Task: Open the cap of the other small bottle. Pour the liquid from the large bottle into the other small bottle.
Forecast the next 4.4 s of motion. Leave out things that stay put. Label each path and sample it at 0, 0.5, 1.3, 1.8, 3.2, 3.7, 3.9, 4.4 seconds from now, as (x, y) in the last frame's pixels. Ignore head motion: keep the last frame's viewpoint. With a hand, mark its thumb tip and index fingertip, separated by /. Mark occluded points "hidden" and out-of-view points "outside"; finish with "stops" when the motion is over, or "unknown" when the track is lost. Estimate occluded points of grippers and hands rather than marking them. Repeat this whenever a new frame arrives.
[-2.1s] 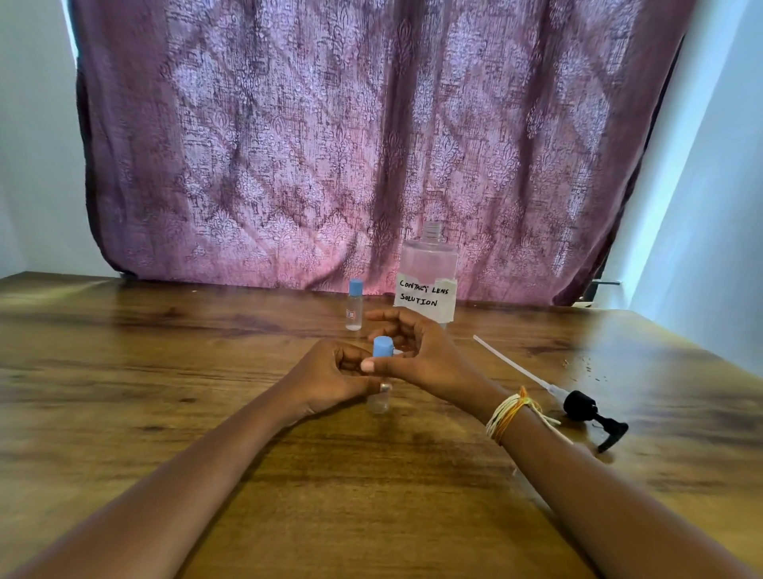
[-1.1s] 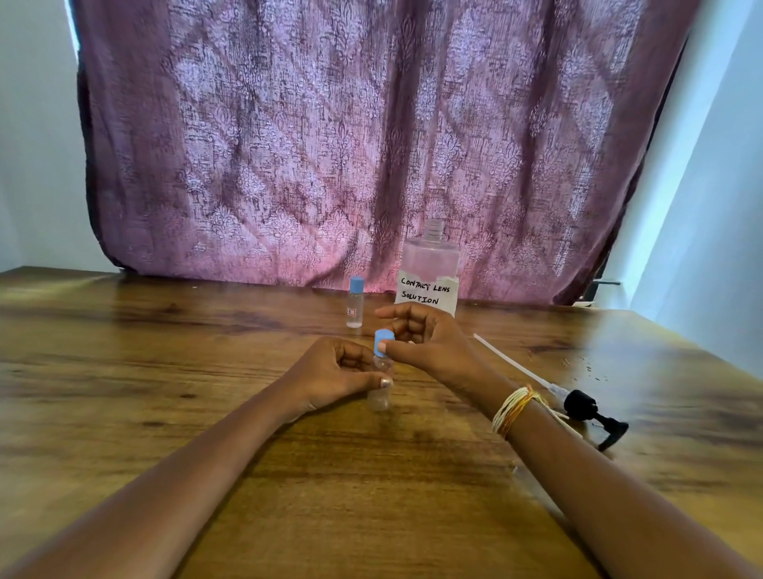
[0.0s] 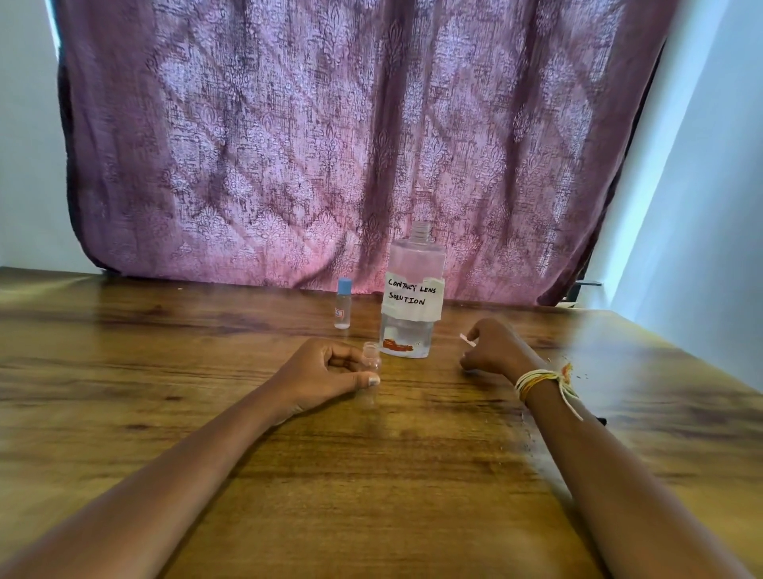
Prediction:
small blue cap: (434, 343) (465, 364) (465, 364) hidden hidden hidden hidden hidden
large clear labeled solution bottle: (412, 293) (412, 293) (416, 301) (425, 317) stops
left hand: (377, 380)/(379, 366) (378, 375)/(380, 364) (379, 366)/(386, 348) (374, 358)/(383, 345) stops
right hand: (461, 365)/(471, 344) (414, 272)/(451, 251) (395, 327)/(409, 274) (397, 336)/(402, 289) (392, 334)/(393, 297) stops

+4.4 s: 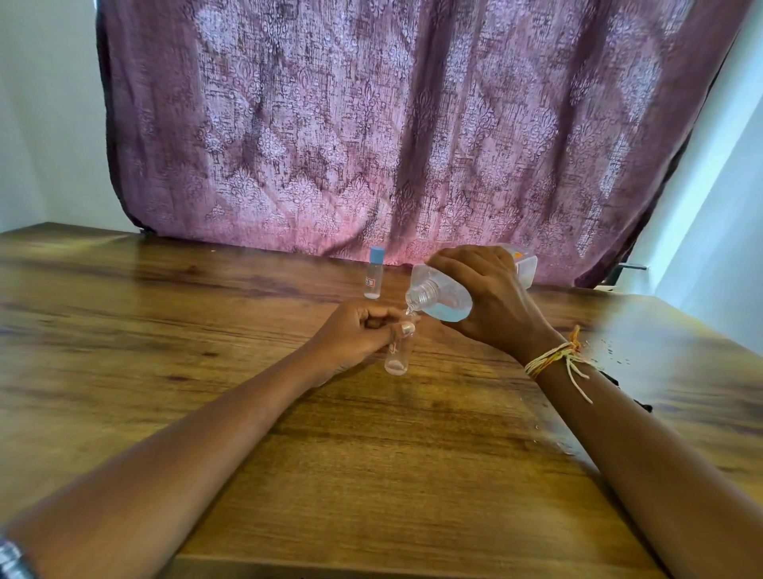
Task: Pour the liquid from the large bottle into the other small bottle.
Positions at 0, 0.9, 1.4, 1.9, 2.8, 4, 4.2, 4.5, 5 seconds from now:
large clear labeled solution bottle: (469, 284) (469, 284) (469, 284) (469, 283) (467, 284) (452, 285) (447, 267) (449, 258) (438, 263)
right hand: (428, 305)/(432, 267) (429, 304)/(433, 263) (428, 302)/(432, 265) (426, 303)/(432, 263) (427, 303)/(431, 264) (420, 308)/(429, 255) (422, 292)/(439, 235) (431, 243)/(453, 203) (430, 235)/(427, 219)

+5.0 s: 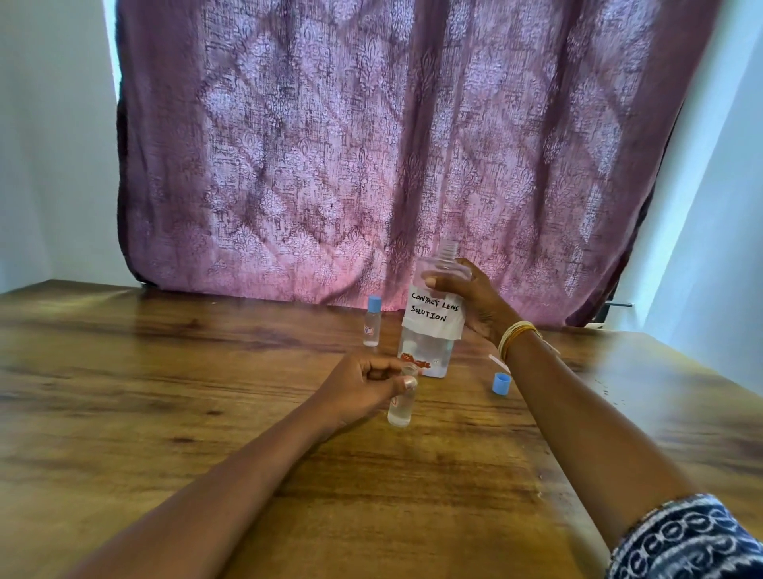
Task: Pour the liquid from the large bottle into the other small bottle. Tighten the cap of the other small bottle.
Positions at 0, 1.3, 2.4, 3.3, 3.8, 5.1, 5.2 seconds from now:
small clear bottle: (403, 398) (403, 399) (403, 403) (405, 403) (402, 404) (338, 333) (335, 333)
small blue cap: (501, 383) (425, 363) (409, 367) (409, 370) (408, 369) (340, 313) (336, 310)
left hand: (413, 380)/(422, 371) (414, 382)/(421, 371) (412, 398)/(416, 380) (416, 398)/(417, 375) (413, 393)/(415, 378) (335, 355)/(330, 349) (332, 362)/(333, 360)
right hand: (425, 287)/(422, 271) (424, 361)/(409, 357) (389, 374)/(413, 357) (441, 366)/(417, 323) (403, 374)/(401, 353) (336, 343)/(347, 348) (333, 341)/(345, 347)

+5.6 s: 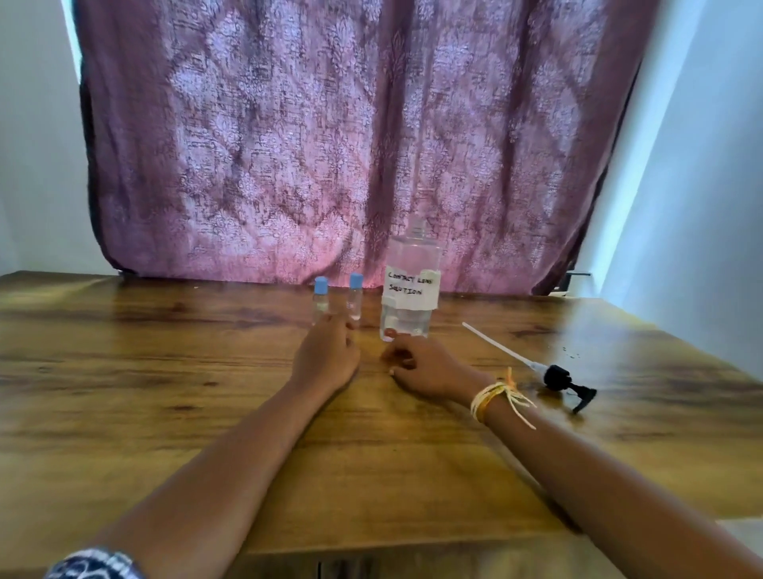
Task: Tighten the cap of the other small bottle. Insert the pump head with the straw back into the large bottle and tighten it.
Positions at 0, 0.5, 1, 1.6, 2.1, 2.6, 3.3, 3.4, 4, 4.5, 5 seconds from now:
large clear labeled solution bottle: (411, 283) (411, 283) (411, 283) (411, 283) (413, 287) (413, 312) (422, 326) stops
black pump head with straw: (545, 372) (542, 367) (509, 325) (490, 222) (490, 209) (532, 144) (526, 97) (498, 132) (441, 240) (437, 233) (437, 240)
left hand: (348, 337)/(354, 325) (384, 370)/(388, 355) (383, 364)/(387, 354) (411, 249)/(394, 225) (436, 247)/(414, 244) (434, 274)/(415, 251) (446, 289)/(430, 262) (445, 289)/(429, 263) (450, 279)/(437, 255) (447, 279)/(432, 254) (445, 284)/(434, 258)
right hand: (391, 372)/(382, 357) (534, 376)/(527, 361) (517, 326)/(498, 315) (492, 194)/(489, 229) (495, 187)/(487, 206) (545, 113)/(529, 140) (537, 53)/(513, 99) (500, 93)/(486, 131) (421, 229)/(440, 247) (422, 245)/(416, 228) (431, 252)/(409, 227)

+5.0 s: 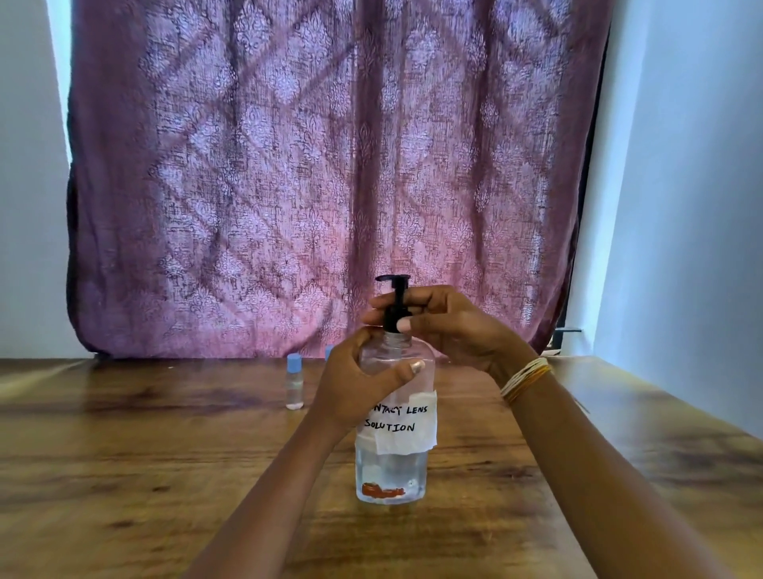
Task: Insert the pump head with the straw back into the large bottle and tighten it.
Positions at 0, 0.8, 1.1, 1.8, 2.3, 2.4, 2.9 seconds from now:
left hand: (414, 366)/(401, 339) (417, 368)/(402, 339) (419, 370)/(404, 338) (419, 366)/(404, 333) (420, 368)/(404, 336) (415, 371)/(401, 340) (358, 355)/(379, 357)
right hand: (394, 334)/(372, 309) (393, 336)/(384, 309) (394, 333)/(374, 304) (390, 337)/(376, 313) (384, 349)/(391, 306) (396, 388)/(407, 319) (387, 474)/(398, 403)

